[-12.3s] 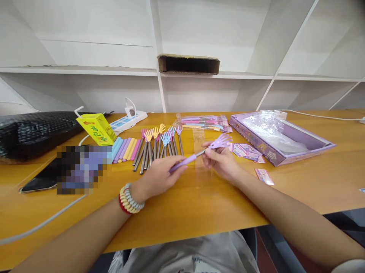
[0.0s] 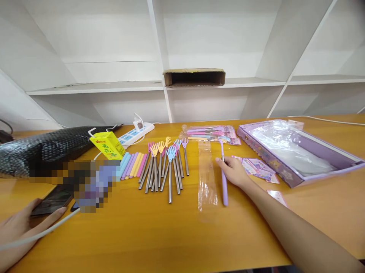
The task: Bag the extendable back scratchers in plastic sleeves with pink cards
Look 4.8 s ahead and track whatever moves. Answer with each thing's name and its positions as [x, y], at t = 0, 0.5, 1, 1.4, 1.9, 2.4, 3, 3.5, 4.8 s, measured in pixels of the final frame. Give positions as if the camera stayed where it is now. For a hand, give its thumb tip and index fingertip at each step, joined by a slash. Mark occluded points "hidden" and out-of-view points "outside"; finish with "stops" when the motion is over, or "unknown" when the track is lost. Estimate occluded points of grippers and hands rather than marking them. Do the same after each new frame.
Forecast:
purple back scratcher: [224, 171] [223, 172] [221, 179] [224, 183] stops
right hand: [217, 160]/[227, 168] [217, 159]/[224, 170] [215, 163]/[222, 171] [164, 248]/[166, 218] [155, 243]/[157, 224] [155, 223]/[168, 186] [156, 227]/[164, 202] [154, 232]/[160, 207] [208, 166]/[213, 168]

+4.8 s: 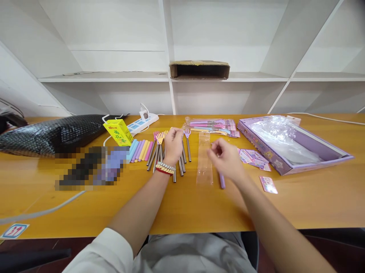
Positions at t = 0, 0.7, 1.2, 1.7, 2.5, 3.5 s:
clear plastic sleeve: [204, 160] [204, 160] [204, 161] [205, 160] [208, 180] [194, 207]
left hand: [183, 131]/[183, 136] [209, 176]/[203, 166] [209, 174]/[203, 167] [206, 169]/[204, 169] [208, 173]/[204, 167] [207, 175]/[207, 167]
right hand: [209, 152]/[212, 153] [213, 154]/[219, 158] [216, 155]/[218, 157] [212, 153]/[214, 155] [207, 156]/[207, 153] [208, 157]/[208, 158]

